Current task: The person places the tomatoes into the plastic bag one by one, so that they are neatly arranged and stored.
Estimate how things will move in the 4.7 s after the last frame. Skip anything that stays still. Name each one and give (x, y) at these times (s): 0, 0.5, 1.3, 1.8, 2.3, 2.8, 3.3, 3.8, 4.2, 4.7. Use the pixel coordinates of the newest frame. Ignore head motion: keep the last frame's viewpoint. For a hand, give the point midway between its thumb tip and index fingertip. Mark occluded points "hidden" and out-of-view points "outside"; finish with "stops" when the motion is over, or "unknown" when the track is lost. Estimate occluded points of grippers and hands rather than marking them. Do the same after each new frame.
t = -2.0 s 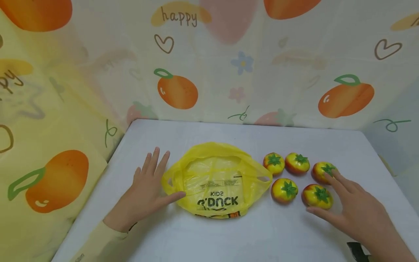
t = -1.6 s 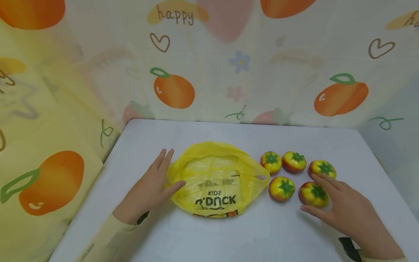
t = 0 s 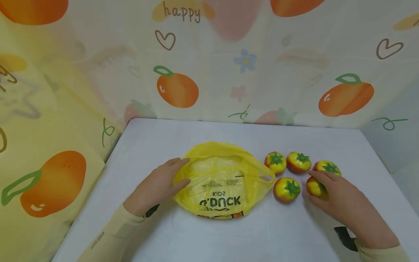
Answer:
yellow-red tomato: (320, 188) (289, 168) (214, 166) (203, 168) stops
right hand: (301, 185) (272, 168) (200, 167) (189, 169) (190, 169) (190, 170) (190, 171) (190, 171) (190, 171) (202, 168)

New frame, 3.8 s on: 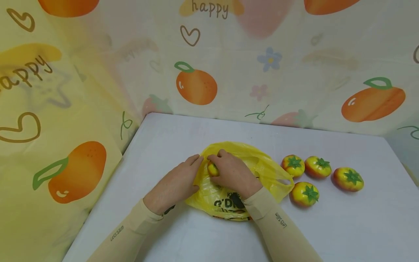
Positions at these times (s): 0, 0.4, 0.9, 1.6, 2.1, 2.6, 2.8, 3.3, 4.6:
yellow-red tomato: (304, 194) (304, 194) (304, 194) (304, 194) (304, 194) (304, 194) (304, 195) (307, 193) (261, 163)
right hand: (205, 168) (205, 169) (219, 166) (288, 184) (292, 189) (290, 190) (290, 191) (292, 190) (249, 161)

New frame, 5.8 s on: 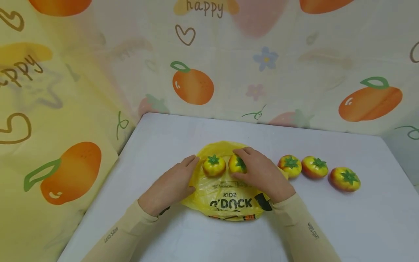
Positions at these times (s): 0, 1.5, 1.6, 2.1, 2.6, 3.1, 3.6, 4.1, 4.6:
right hand: (228, 163) (227, 163) (228, 163) (228, 162) (241, 160) (296, 166) (334, 175) stops

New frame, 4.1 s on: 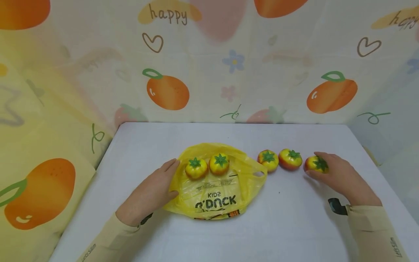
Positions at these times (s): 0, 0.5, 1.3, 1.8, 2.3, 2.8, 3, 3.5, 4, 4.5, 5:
yellow-red tomato: (317, 166) (316, 165) (286, 153) (230, 170) (200, 188) (194, 195) (193, 195) (191, 192) stops
right hand: (307, 163) (308, 164) (274, 153) (221, 172) (189, 188) (185, 195) (184, 194) (181, 192) (179, 190) (180, 190) (188, 186)

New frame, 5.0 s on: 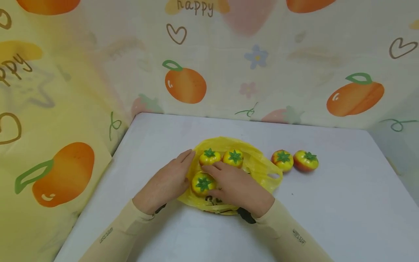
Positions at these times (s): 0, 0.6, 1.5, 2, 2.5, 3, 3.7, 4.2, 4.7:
yellow-red tomato: (306, 161) (306, 161) (306, 161) (306, 161) (306, 161) (306, 160) (310, 156) (300, 157) (269, 161)
right hand: (201, 180) (255, 168) (298, 153) (298, 154) (294, 156) (294, 157) (297, 154) (287, 156) (257, 160)

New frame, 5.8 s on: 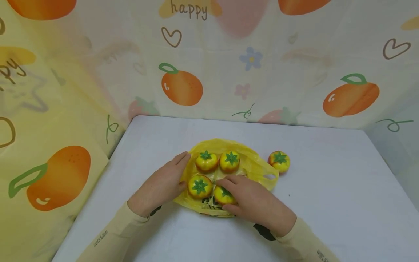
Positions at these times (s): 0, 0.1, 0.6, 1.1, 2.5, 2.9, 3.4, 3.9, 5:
right hand: (215, 195) (215, 196) (214, 198) (214, 198) (258, 158) (270, 153) (269, 155) stops

